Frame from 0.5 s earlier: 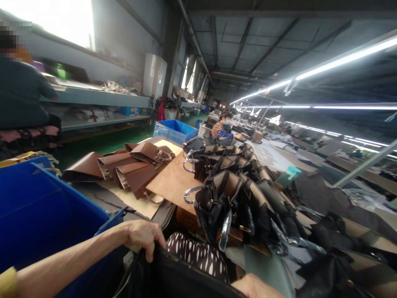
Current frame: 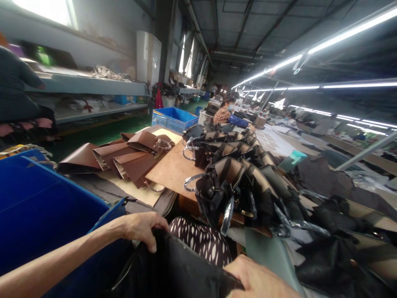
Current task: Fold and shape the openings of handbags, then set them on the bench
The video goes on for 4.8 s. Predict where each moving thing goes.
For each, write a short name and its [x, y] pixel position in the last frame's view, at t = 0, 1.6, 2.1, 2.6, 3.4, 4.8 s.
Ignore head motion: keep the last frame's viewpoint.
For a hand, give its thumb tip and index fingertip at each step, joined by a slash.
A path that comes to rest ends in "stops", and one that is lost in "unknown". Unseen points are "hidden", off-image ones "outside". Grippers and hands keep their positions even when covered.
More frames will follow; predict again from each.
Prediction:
black handbag with plastic-wrapped handles: [177, 273] [191, 286] [195, 292] [194, 293] outside [187, 293]
right hand: outside [234, 296]/outside [233, 290]/[239, 290] [227, 283]/[237, 285] [223, 262]/[223, 274] [218, 254]/[214, 260]

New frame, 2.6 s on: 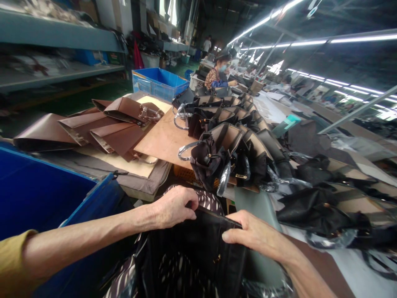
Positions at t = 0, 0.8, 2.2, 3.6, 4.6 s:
black handbag with plastic-wrapped handles: [195, 252] [199, 255] [188, 250] [177, 262] [173, 259]
left hand: [194, 216]/[193, 213] [200, 215]/[197, 216] [190, 219]/[193, 197] [190, 218]/[186, 219] [180, 225]/[187, 210]
right hand: [227, 240]/[236, 241] [222, 223]/[222, 233] [216, 216]/[212, 221] [211, 217]/[210, 220] [201, 215]/[198, 218]

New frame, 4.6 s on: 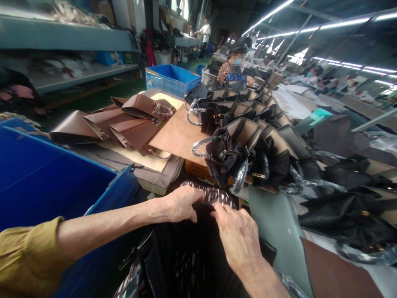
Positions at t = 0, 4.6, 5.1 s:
right hand: [217, 212]/[215, 215] [231, 220]/[231, 220] [235, 216]/[229, 214]

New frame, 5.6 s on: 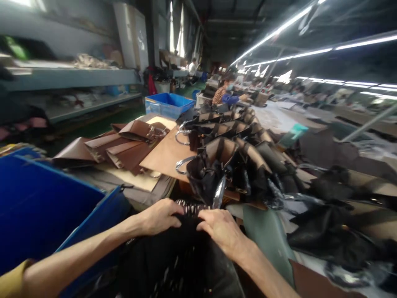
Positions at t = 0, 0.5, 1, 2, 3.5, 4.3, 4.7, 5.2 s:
black handbag with plastic-wrapped handles: [177, 261] [168, 272] [162, 273] [145, 242] [146, 243] [144, 248] stops
left hand: [176, 229]/[179, 230] [172, 227]/[179, 225] [169, 230]/[174, 220] [116, 228]/[133, 215] [150, 209]/[150, 212] [149, 215]/[151, 217] [149, 216]/[150, 219] [149, 216]/[147, 222]
right hand: [198, 227]/[199, 228] [184, 224]/[183, 221] [174, 220]/[172, 221] [161, 208]/[164, 216] [162, 206]/[171, 215] [158, 209]/[170, 215] [158, 209]/[168, 220] [151, 216]/[155, 225]

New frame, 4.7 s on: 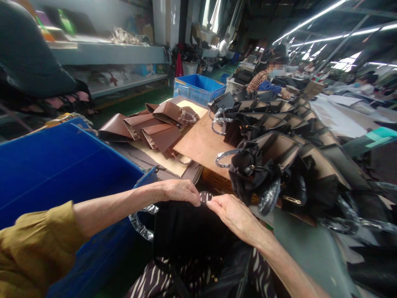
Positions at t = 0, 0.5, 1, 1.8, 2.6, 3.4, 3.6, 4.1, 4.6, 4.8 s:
black handbag with plastic-wrapped handles: [198, 240] [197, 241] [194, 240] [195, 244] [193, 241] [193, 248] [192, 248] [190, 247] [191, 252] [194, 252]
left hand: [200, 206]/[200, 209] [201, 207]/[198, 212] [186, 203]/[184, 207] [190, 209]/[185, 216] [171, 215]/[180, 204] [180, 208]/[184, 213] [180, 208]/[181, 216] [175, 218]/[180, 207] [183, 210]/[182, 215] [181, 209]/[180, 216]
right hand: [209, 201]/[222, 216] [204, 207]/[208, 218] [202, 207]/[212, 217] [201, 204]/[216, 216] [195, 205]/[198, 216] [191, 211]/[193, 223] [188, 210]/[189, 221] [190, 209]/[198, 223] [189, 210]/[196, 226] [195, 215]/[199, 227]

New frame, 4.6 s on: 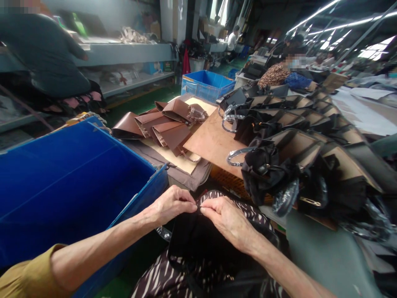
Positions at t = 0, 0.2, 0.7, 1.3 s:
left hand: [198, 207]/[196, 212] [196, 206]/[195, 213] [195, 211]/[190, 212] [218, 212]/[210, 215]
right hand: [204, 208]/[212, 224] [210, 213]/[214, 224] [236, 215]/[235, 223] [243, 217]/[234, 193]

